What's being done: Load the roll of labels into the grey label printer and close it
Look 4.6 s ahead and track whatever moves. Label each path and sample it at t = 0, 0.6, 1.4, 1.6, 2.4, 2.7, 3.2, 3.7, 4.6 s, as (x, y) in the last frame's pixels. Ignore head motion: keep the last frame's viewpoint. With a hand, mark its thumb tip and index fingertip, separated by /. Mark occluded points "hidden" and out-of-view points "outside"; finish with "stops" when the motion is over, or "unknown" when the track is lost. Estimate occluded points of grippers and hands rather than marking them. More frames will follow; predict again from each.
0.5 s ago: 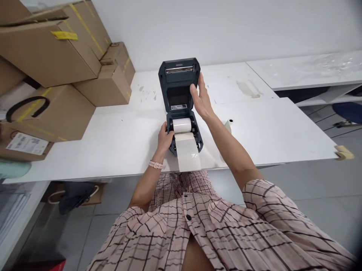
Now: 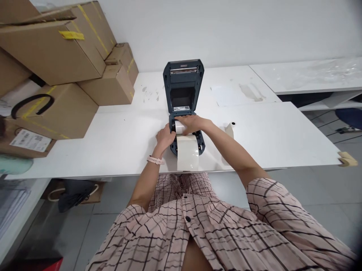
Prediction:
grey label printer: (185, 114) (185, 114) (185, 114) (185, 114) (185, 114) (185, 114) (185, 114) (184, 114) (186, 129)
large wide white label roll: (184, 126) (213, 109) (211, 117) stops
small narrow label roll: (231, 126) (231, 126) (229, 125) (236, 114) (183, 132) (184, 131) (184, 131) (184, 131) hidden
left hand: (172, 132)/(172, 126) (172, 132)/(171, 124) (172, 132)/(171, 123) (172, 133)/(171, 123) (176, 131)/(173, 123) (178, 130)/(174, 121) (182, 134)/(172, 125) (178, 152)/(168, 140) (179, 148)/(169, 141)
right hand: (185, 136)/(174, 120) (214, 118)/(209, 99) (226, 126)/(224, 121) (228, 119)/(223, 109) (185, 142)/(179, 139) (187, 150)/(181, 142) (193, 155)/(185, 147) (211, 59)/(194, 63) (197, 136)/(202, 122)

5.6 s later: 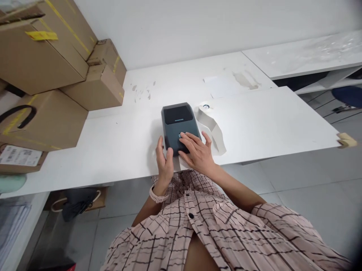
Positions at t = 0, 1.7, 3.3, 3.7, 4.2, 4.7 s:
large wide white label roll: (205, 111) (205, 111) (196, 99) (179, 125) stops
small narrow label roll: hidden (179, 132) hidden hidden (221, 123) (221, 123)
left hand: (169, 149)/(161, 138) (168, 132)/(159, 114) (168, 132)/(162, 116) (168, 132)/(159, 117) (169, 127)/(161, 117) (177, 141)/(166, 130)
right hand: (180, 152)/(176, 141) (178, 133)/(172, 132) (189, 113)/(186, 101) (178, 134)/(172, 122) (178, 153)/(171, 142) (181, 156)/(175, 146)

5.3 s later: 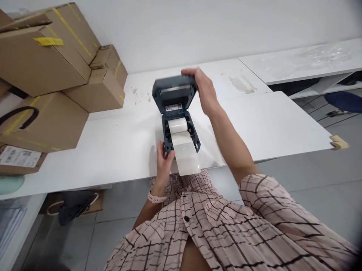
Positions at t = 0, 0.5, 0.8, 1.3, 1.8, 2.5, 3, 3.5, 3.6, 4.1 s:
grey label printer: (178, 117) (180, 129) (180, 129) (181, 130) (181, 130) (181, 130) (181, 130) (181, 130) (180, 129) (177, 116)
left hand: (171, 148)/(159, 139) (172, 140)/(161, 133) (172, 143)/(159, 135) (180, 161)/(179, 167) (174, 160)/(175, 171) (165, 149)/(162, 138) (162, 147)/(161, 137) (161, 148)/(162, 137) (159, 145)/(159, 133) (170, 132)/(163, 124)
right hand: (194, 69)/(180, 75) (191, 137)/(197, 122) (192, 140)/(197, 125) (192, 141)/(197, 125) (186, 147)/(187, 127) (204, 142)/(199, 134) (206, 140)/(203, 132) (204, 143)/(200, 134) (206, 140)/(201, 129) (195, 91)/(200, 71)

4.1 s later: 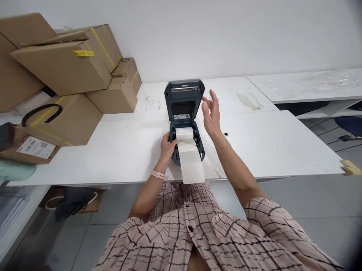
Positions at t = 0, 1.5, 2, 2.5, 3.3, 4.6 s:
large wide white label roll: (184, 134) (210, 122) stops
small narrow label roll: (225, 136) (225, 136) (224, 138) (182, 135) (184, 139) (184, 139)
right hand: (205, 103)/(211, 87) (210, 128)/(208, 108) (224, 142)/(220, 137) (183, 138)/(181, 136) (190, 155)/(183, 153) (190, 159)/(184, 155)

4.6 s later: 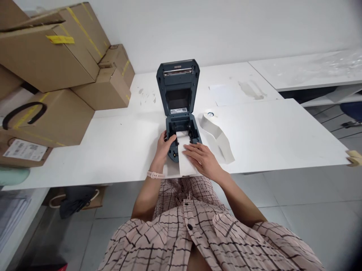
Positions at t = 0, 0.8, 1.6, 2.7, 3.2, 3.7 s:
grey label printer: (180, 115) (184, 129) (184, 134) (186, 133) (182, 118) (181, 117)
left hand: (177, 136)/(172, 130) (159, 144)/(155, 138) (177, 158)/(169, 152) (165, 144)/(164, 133) (176, 132)/(166, 120) (175, 135)/(166, 121)
right hand: (189, 158)/(182, 153) (208, 106)/(196, 98) (194, 147)/(204, 130) (208, 144)/(207, 127) (193, 96)/(205, 69) (187, 118)/(178, 116)

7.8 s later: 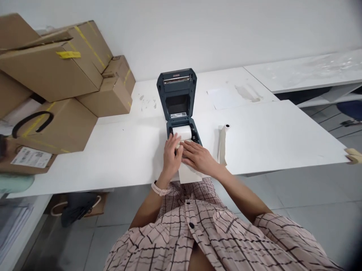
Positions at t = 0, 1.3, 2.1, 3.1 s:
grey label printer: (180, 120) (185, 137) stops
left hand: (181, 145)/(181, 136) (172, 145)/(164, 140) (182, 167)/(183, 169) (174, 152)/(167, 141)
right hand: (181, 159)/(177, 149) (194, 146)/(204, 129) (195, 149)/(203, 132) (207, 144)/(205, 135)

